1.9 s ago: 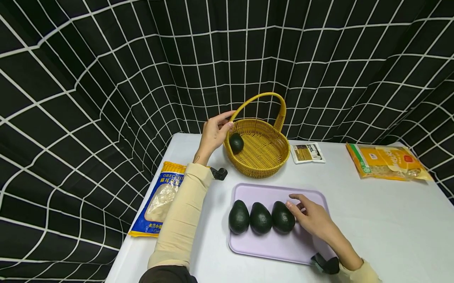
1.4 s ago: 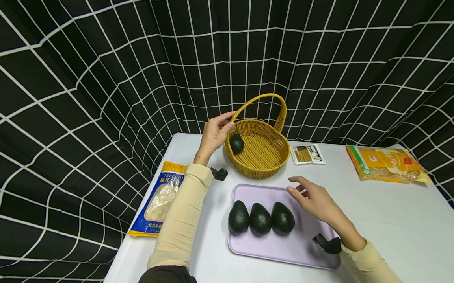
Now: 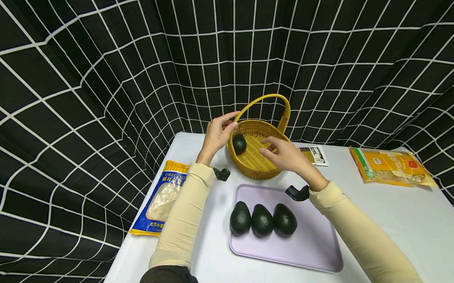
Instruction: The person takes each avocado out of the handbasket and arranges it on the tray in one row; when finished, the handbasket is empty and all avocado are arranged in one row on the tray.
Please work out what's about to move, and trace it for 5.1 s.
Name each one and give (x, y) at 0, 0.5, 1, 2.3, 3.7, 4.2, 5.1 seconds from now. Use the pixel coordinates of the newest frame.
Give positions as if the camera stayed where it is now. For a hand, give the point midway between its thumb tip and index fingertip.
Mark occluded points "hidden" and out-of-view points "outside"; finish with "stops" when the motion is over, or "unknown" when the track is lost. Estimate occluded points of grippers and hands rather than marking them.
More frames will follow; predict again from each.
right hand: (265, 147) (258, 140) (252, 139) (245, 138) (239, 142) (239, 144) (242, 140)

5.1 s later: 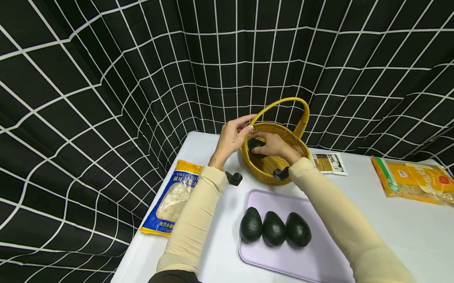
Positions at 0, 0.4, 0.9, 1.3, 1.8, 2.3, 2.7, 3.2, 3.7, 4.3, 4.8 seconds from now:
dark green avocado: (256, 146) (261, 147) (266, 149) (272, 153) (286, 162) (299, 175) (309, 188) (315, 202) (324, 217) (325, 229) (325, 232)
right hand: (257, 143) (262, 142) (267, 145) (273, 149) (286, 158) (300, 170) (312, 181) (318, 195) (327, 211) (329, 222) (329, 225)

